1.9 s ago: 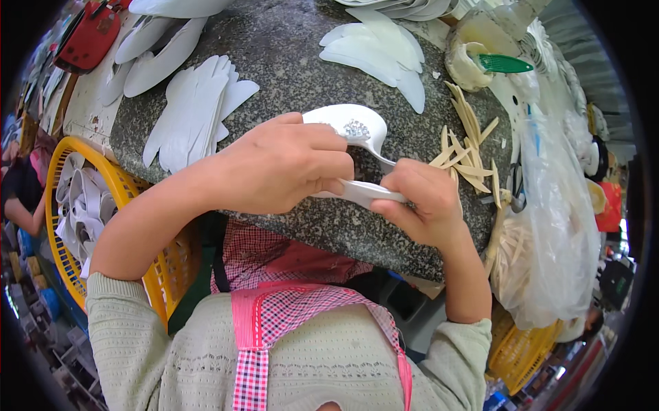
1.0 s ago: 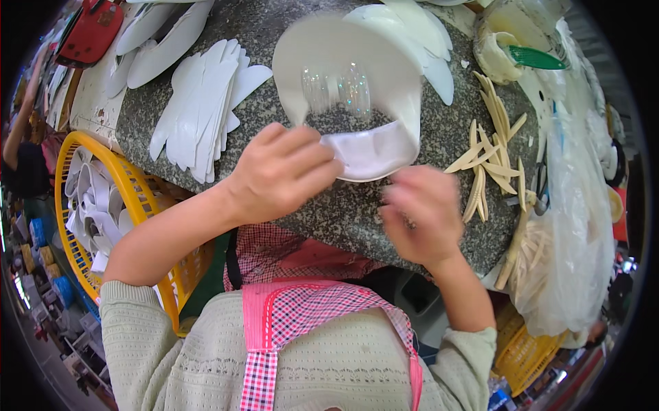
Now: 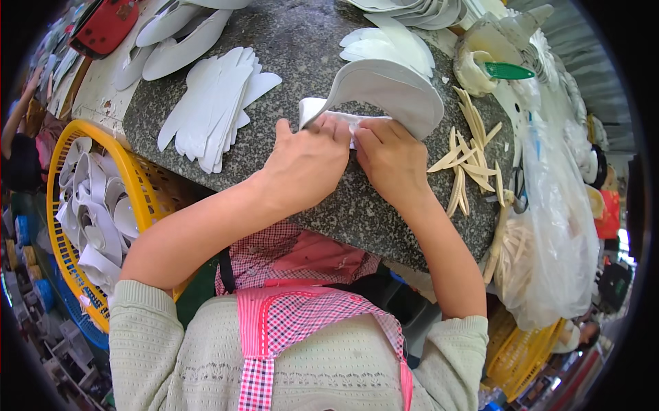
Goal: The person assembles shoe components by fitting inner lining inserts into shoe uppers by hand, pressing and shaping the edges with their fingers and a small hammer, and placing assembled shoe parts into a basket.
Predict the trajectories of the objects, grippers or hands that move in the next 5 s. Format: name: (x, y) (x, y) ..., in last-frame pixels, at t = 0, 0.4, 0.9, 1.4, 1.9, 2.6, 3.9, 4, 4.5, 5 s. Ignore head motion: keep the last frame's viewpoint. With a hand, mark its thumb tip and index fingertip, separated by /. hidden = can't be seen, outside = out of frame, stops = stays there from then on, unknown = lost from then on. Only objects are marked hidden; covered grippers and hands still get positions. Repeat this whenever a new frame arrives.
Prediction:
white shoe upper with glitter bow: (383, 95) (364, 76) (394, 89) (389, 92) (380, 92) (372, 117) (343, 124) (337, 125) (328, 120) (309, 91)
left hand: (327, 150)/(332, 128) (333, 122)/(323, 118) (351, 125)/(345, 121) (335, 133)/(332, 130) (322, 127)/(323, 118) (313, 157)/(322, 144) (296, 151)/(315, 122) (289, 155)/(308, 126) (288, 160)/(301, 139) (292, 138)/(299, 128)
right hand: (362, 142)/(363, 134) (355, 116)/(365, 120) (357, 132)/(359, 117) (361, 124)/(363, 119) (351, 135)/(350, 121) (352, 151)/(347, 139) (330, 163)/(329, 135) (330, 162)/(329, 129) (330, 165)/(330, 149) (314, 146)/(318, 136)

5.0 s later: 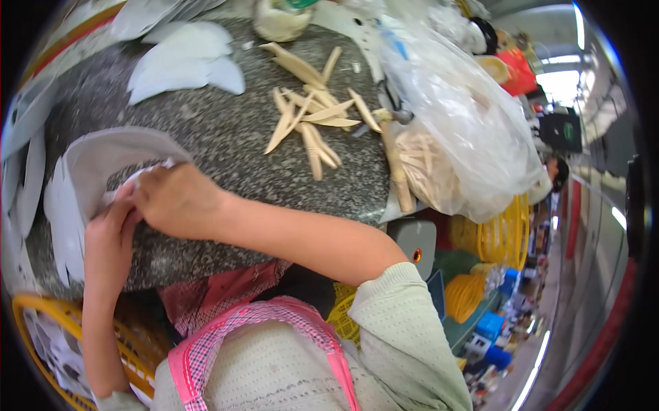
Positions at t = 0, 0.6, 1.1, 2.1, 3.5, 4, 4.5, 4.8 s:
white shoe upper with glitter bow: (115, 162) (96, 158) (83, 180) (144, 172) (149, 187) (208, 149) (187, 136) (180, 128)
small wooden-handled hammer: (393, 156) (393, 156) (393, 156) (393, 156) (393, 156) (396, 143) (323, 172) (193, 159)
left hand: (130, 214)/(130, 200) (114, 204)/(111, 184) (104, 217)/(104, 199) (145, 234)/(149, 200) (141, 240)/(141, 214) (190, 229)/(199, 212) (185, 218)/(183, 210) (187, 223)/(187, 212)
right hand: (149, 207)/(147, 195) (131, 202)/(130, 189) (112, 206)/(113, 204) (169, 210)/(159, 202) (216, 248)/(200, 249) (393, 146)/(400, 129) (321, 199)/(319, 175) (210, 178)/(208, 156)

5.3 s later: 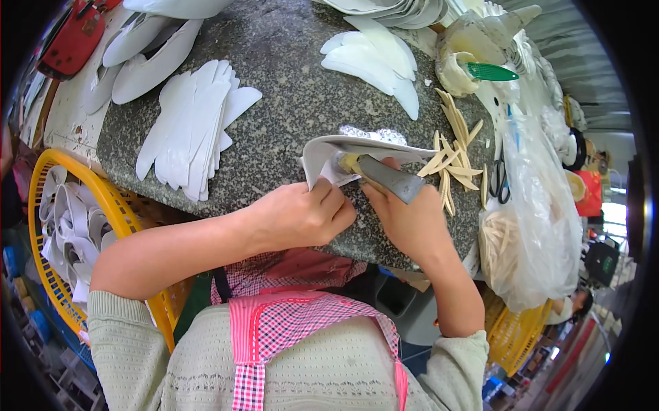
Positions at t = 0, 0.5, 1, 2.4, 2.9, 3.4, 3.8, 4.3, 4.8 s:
white shoe upper with glitter bow: (350, 152) (362, 152) (353, 152) (424, 168) (421, 187) (428, 178) (320, 106) (302, 114) (343, 133)
small wooden-handled hammer: (369, 170) (378, 183) (488, 224) (491, 235) stops
left hand: (324, 215)/(336, 203) (333, 215)/(337, 206) (314, 212)/(321, 204) (419, 178)/(407, 162) (409, 202)/(406, 183) (401, 205)/(399, 177) (309, 159)/(319, 127) (275, 179)/(290, 144) (291, 160)/(315, 144)
right hand: (372, 192)/(374, 170) (390, 190)/(391, 175) (479, 231)/(487, 220) (430, 172)/(434, 116) (434, 199)/(422, 123) (469, 189)/(435, 118) (366, 159)/(353, 129) (361, 150)/(357, 138) (379, 153)/(372, 139)

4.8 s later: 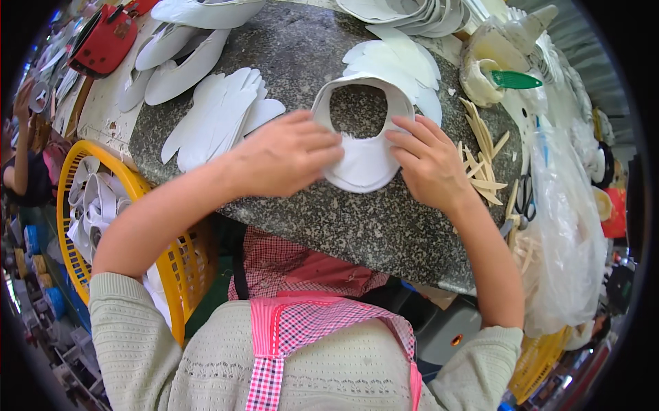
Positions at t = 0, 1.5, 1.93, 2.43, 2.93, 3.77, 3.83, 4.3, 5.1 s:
white shoe upper with glitter bow: (362, 142) (357, 149) (358, 150) (359, 139) (348, 132) (391, 184) (391, 176) (375, 193) (379, 153)
left hand: (312, 166)/(335, 152) (316, 198)/(331, 173) (317, 198)/(331, 175) (313, 190)/(332, 166) (282, 165)/(308, 147) (367, 158)/(371, 146) (357, 138)/(367, 133) (370, 148)/(369, 141) (409, 70)/(380, 73)
right hand: (398, 163)/(391, 149) (366, 164)/(372, 141) (372, 186)/(369, 156) (354, 170)/(350, 144) (333, 197)/(317, 155) (433, 174)/(418, 152) (442, 174)/(421, 159) (414, 177)/(406, 174) (457, 168)/(400, 157)

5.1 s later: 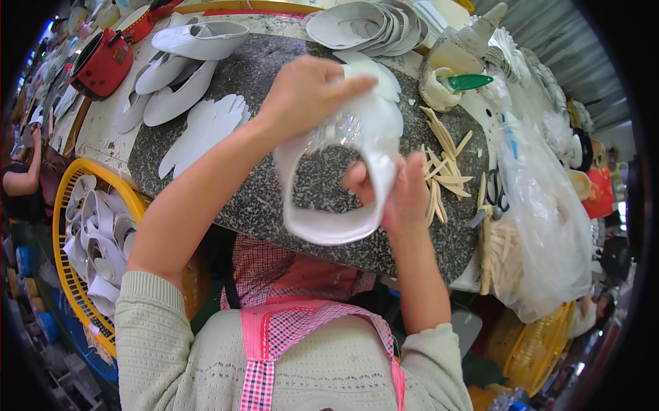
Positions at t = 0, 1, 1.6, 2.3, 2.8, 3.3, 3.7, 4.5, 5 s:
white shoe upper with glitter bow: (342, 154) outside (184, 3) (141, 21) (195, 53) (199, 58) stops
white shoe upper with taped lining: (345, 25) (345, 25) (345, 25) (298, 22) (316, 160) (324, 162) (324, 162) (338, 177) (348, 147)
white crescent lining insert: hidden hidden hidden hidden (354, 88) (385, 110) (375, 107) (338, 140) (342, 188)
white shoe upper: (178, 98) (178, 98) (178, 98) (187, 52) (144, 96) (152, 93) stops
left hand: (362, 84)/(341, 91) (266, 75)/(261, 61) outside unknown
right hand: (409, 157)/(360, 155) (393, 17)/(389, 7) (205, 56)/(212, 12) (325, 11)/outside (348, 132)/(335, 104) (409, 103)/(412, 85) (385, 105)/(397, 86) (331, 207)/(347, 171) (364, 187)/(370, 191)

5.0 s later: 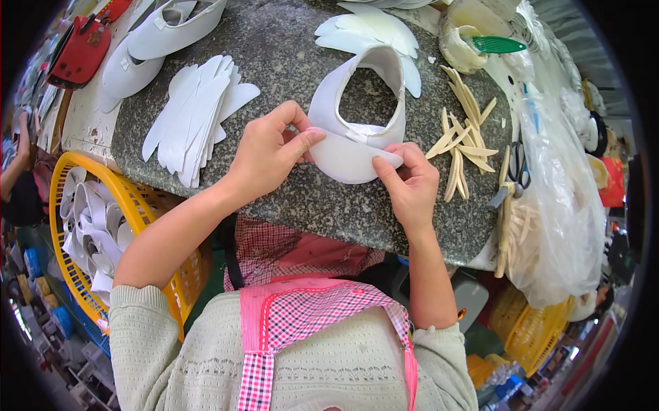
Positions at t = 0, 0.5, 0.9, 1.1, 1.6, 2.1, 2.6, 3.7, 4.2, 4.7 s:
white shoe upper with taped lining: (358, 108) (358, 108) (359, 119) (374, 101) (354, 133) (360, 167) (399, 127) (390, 84) (393, 96) (377, 118)
white crescent lining insert: (352, 158) (353, 153) (347, 158) (375, 153) (370, 200) (351, 233) (367, 190) hidden hidden hidden
left hand: (319, 133)/(307, 135) (322, 134)/(306, 136) (317, 131)/(336, 105) (325, 143)/(331, 125) (318, 187)/(321, 176) (311, 203)/(320, 189) (274, 178)/(283, 114) (353, 81)/(360, 17) (367, 124)/(371, 46) (304, 38)/(307, 54)
right hand: (378, 156)/(384, 160) (375, 156)/(383, 157) (374, 159)/(392, 154) (410, 160)/(416, 122) (415, 186)/(378, 114) (379, 234)/(347, 163) (432, 171)/(421, 138) (391, 111)/(371, 102) (417, 110)/(407, 90) (410, 113)/(409, 97)

